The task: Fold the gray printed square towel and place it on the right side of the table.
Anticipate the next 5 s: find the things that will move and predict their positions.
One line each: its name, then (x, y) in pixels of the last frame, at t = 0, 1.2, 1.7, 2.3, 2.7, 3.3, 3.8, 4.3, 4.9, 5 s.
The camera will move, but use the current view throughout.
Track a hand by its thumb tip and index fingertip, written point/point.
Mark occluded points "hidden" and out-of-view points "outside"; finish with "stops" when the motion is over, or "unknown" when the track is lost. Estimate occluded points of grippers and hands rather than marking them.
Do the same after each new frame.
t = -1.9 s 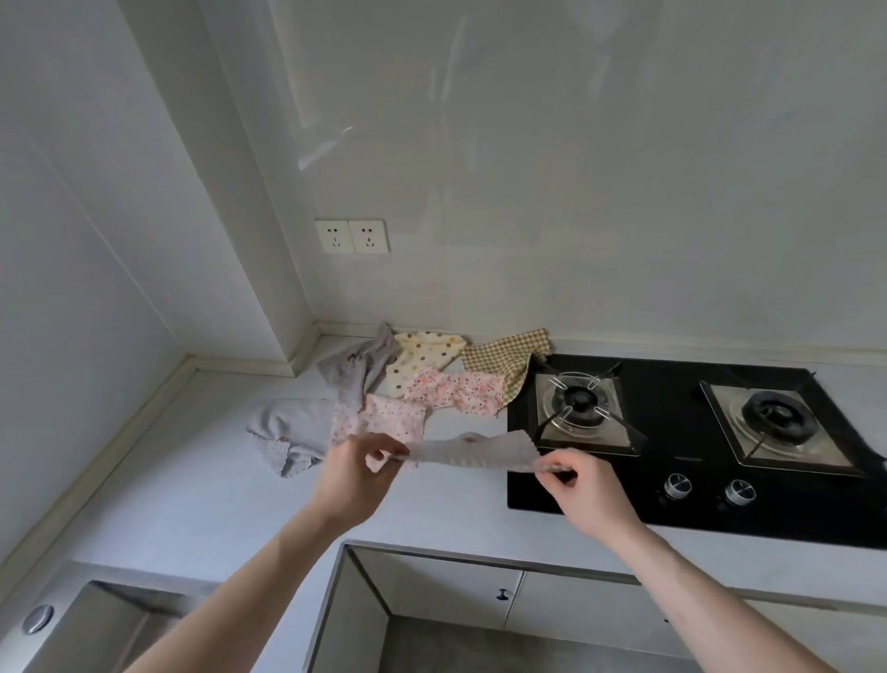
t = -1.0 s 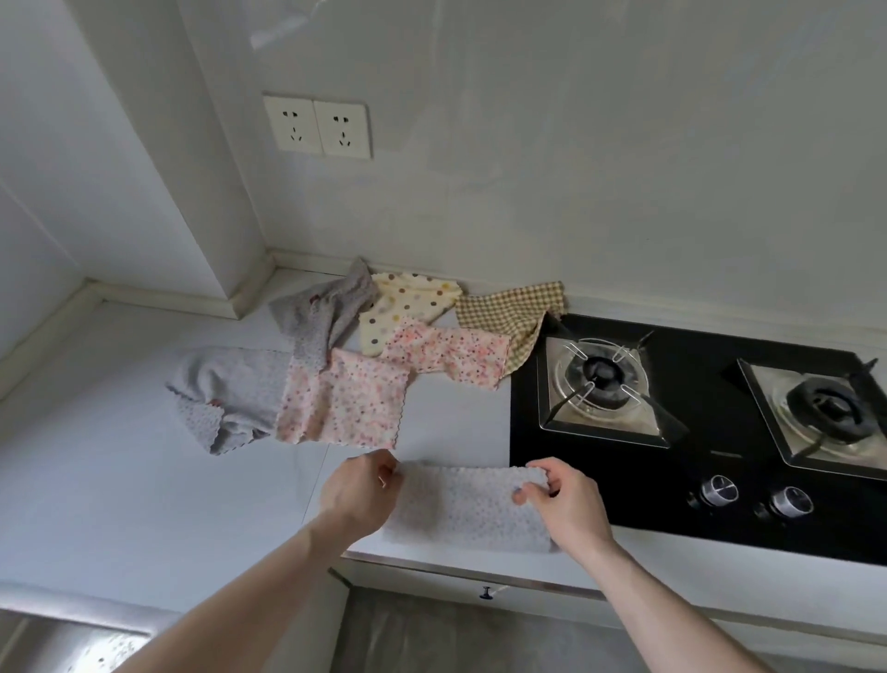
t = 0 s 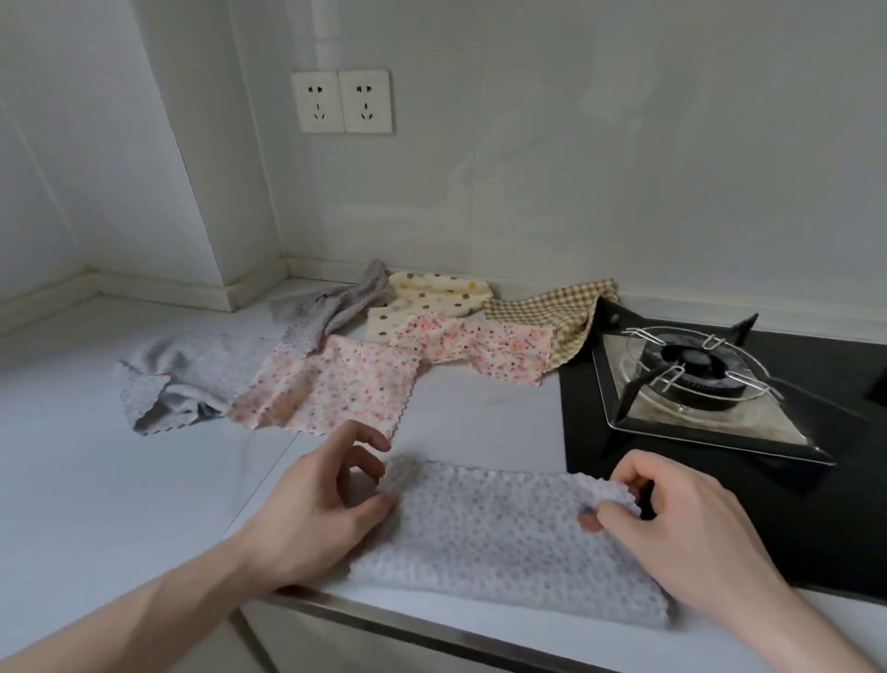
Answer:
gray printed square towel: (506, 538) (480, 531) (434, 536) (439, 522) (421, 500) (422, 469) (413, 478) (416, 482) (412, 469) (414, 468)
left hand: (391, 496)/(387, 456) (363, 475)/(358, 498) (355, 472)/(352, 493) (385, 489)/(376, 495) (374, 458)/(366, 467) (371, 455)/(369, 460) (359, 466)/(372, 467) (367, 492)/(386, 472) (386, 464)/(362, 422) (384, 472)/(379, 422)
right hand: (591, 512)/(625, 516) (542, 442)/(556, 409) (408, 466)/(419, 433) (473, 483)/(497, 449) (461, 490)/(467, 472) (478, 462)/(478, 456) (472, 484)/(467, 486) (475, 495)/(461, 502) (433, 477)/(464, 449) (434, 475)/(452, 449)

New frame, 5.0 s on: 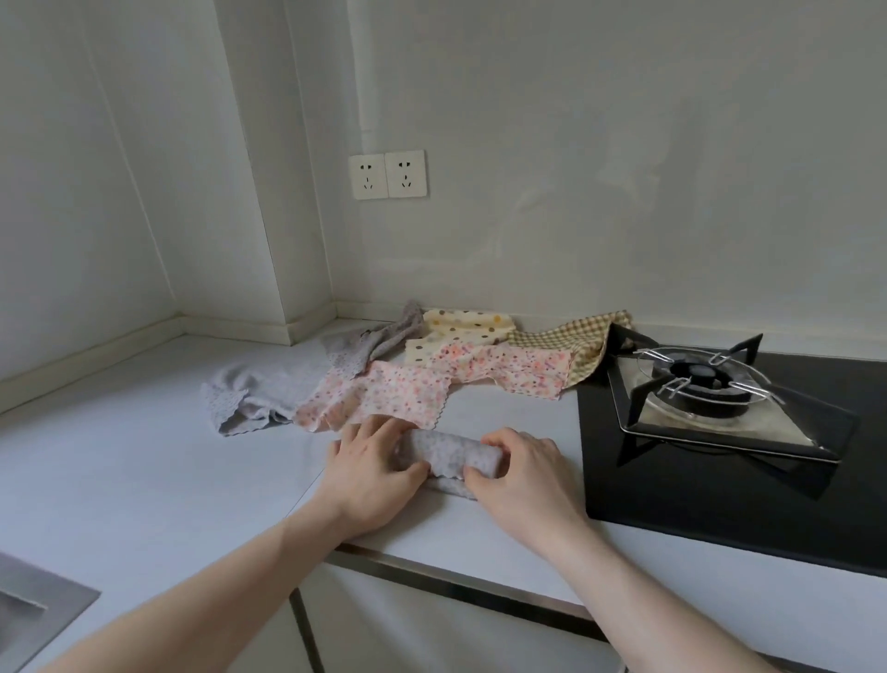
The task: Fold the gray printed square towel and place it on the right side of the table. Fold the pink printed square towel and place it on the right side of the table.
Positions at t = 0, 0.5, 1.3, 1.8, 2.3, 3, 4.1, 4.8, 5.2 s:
gray printed square towel: (449, 458) (452, 380) hidden hidden hidden hidden outside outside hidden
left hand: (423, 459)/(418, 422) (439, 455)/(419, 447) outside unknown
right hand: (466, 461)/(481, 443) (488, 481)/(506, 472) outside unknown

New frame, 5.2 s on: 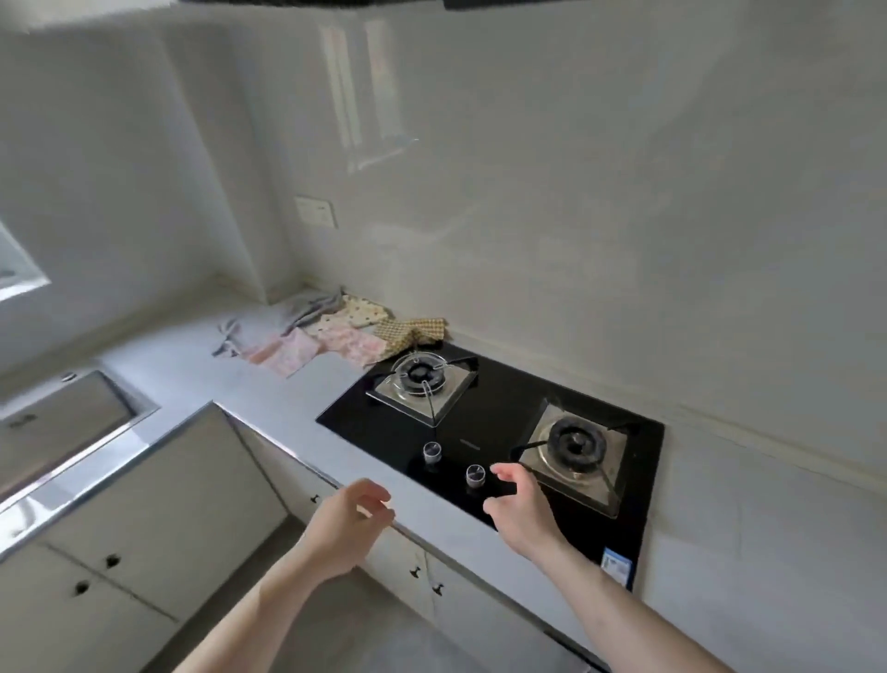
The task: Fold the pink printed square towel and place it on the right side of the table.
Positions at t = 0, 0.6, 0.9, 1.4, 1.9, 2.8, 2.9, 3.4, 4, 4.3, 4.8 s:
pink printed square towel: (284, 351) (284, 351) (284, 351) (284, 351) (284, 351) (280, 360) (278, 362) (265, 393) (233, 391) (257, 420) (291, 399)
left hand: (390, 510)/(391, 500) (208, 452)/(209, 443) (188, 406)/(190, 399) (203, 369)/(205, 363) (215, 361)/(228, 355) (237, 373)/(239, 372) (235, 375)/(235, 376) (215, 390)/(218, 390) (165, 351)/(162, 353) (199, 369)/(194, 373) (230, 353)/(236, 353)
right hand: (491, 504)/(489, 471) (304, 431)/(301, 408) (274, 393)/(271, 377) (267, 363)/(266, 351) (261, 365)/(265, 354) (265, 386)/(271, 384) (264, 389)/(269, 388) (227, 424)/(252, 408) (215, 374)/(216, 381) (246, 387)/(238, 402) (287, 371)/(280, 371)

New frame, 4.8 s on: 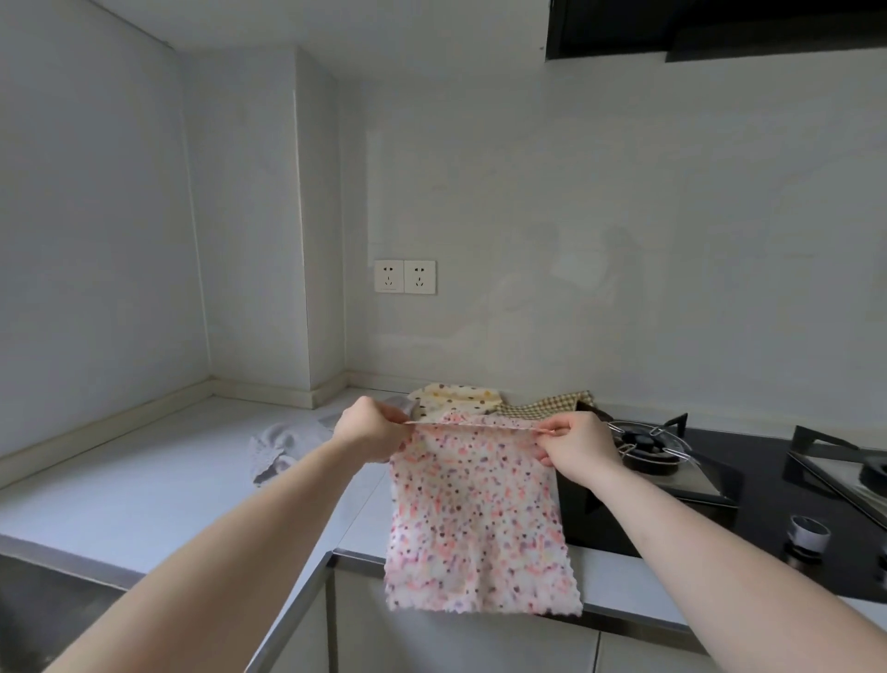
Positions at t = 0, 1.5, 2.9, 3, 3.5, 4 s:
pink printed square towel: (478, 518) (485, 518) (455, 514) stops
left hand: (412, 424)/(414, 427) (428, 505)/(418, 483) (410, 489)/(412, 477) (410, 488)/(411, 476) (439, 504)/(420, 476) (435, 511)/(420, 474)
right hand: (536, 436)/(530, 436) (538, 497)/(553, 473) (448, 471)/(455, 446) (434, 480)/(443, 457) (471, 469)/(494, 463) (466, 488)/(475, 493)

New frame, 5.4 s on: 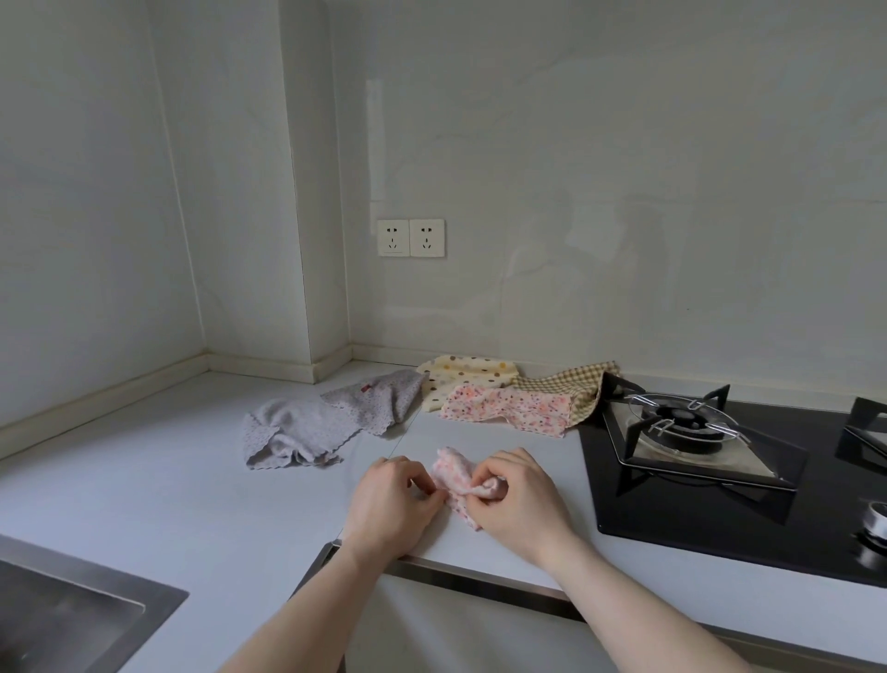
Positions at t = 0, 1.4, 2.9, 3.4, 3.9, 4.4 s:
pink printed square towel: (460, 486) (456, 489) (549, 186) outside hidden hidden
left hand: (444, 486)/(432, 497) (435, 458)/(411, 447) (465, 337)/(449, 340) (810, 241)/(818, 213) outside outside
right hand: (474, 499)/(481, 498) (472, 499)/(475, 508) (561, 387)/(569, 394) outside outside unknown

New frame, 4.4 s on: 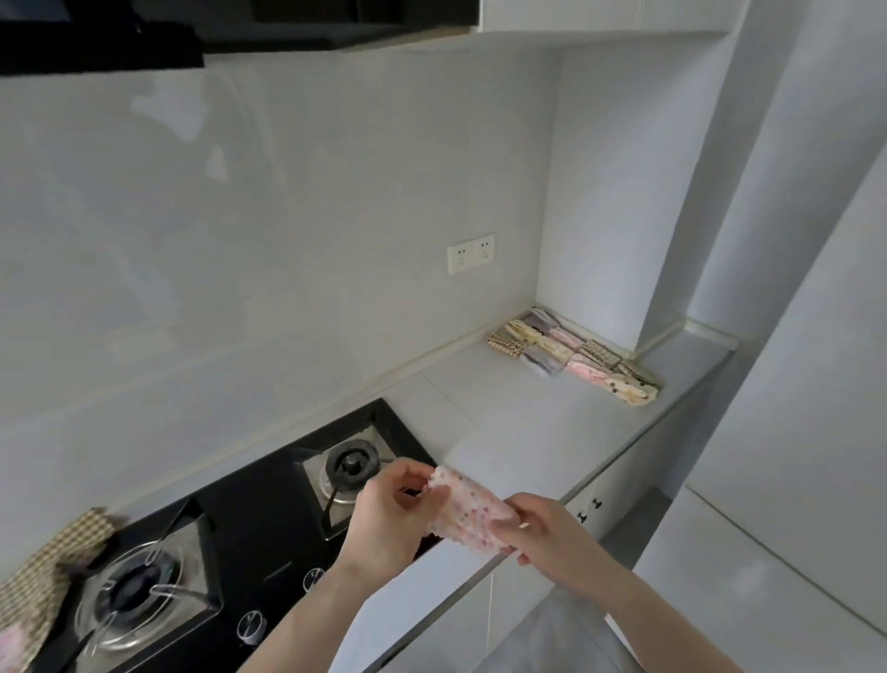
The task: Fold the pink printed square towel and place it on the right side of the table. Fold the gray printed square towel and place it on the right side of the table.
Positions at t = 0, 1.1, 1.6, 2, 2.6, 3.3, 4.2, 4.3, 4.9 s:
pink printed square towel: (468, 509) (571, 361) (580, 364) (571, 357) (577, 355) hidden hidden hidden hidden
left hand: (444, 485)/(440, 477) (488, 369)/(486, 363) (496, 378)/(493, 372) (497, 380)/(496, 374) (468, 420)/(464, 412) outside outside outside outside
right hand: (494, 525)/(503, 534) (577, 384)/(578, 390) (588, 379)/(592, 372) (573, 382)/(575, 377) (507, 395)/(497, 386) (297, 625)/(271, 610) outside outside outside

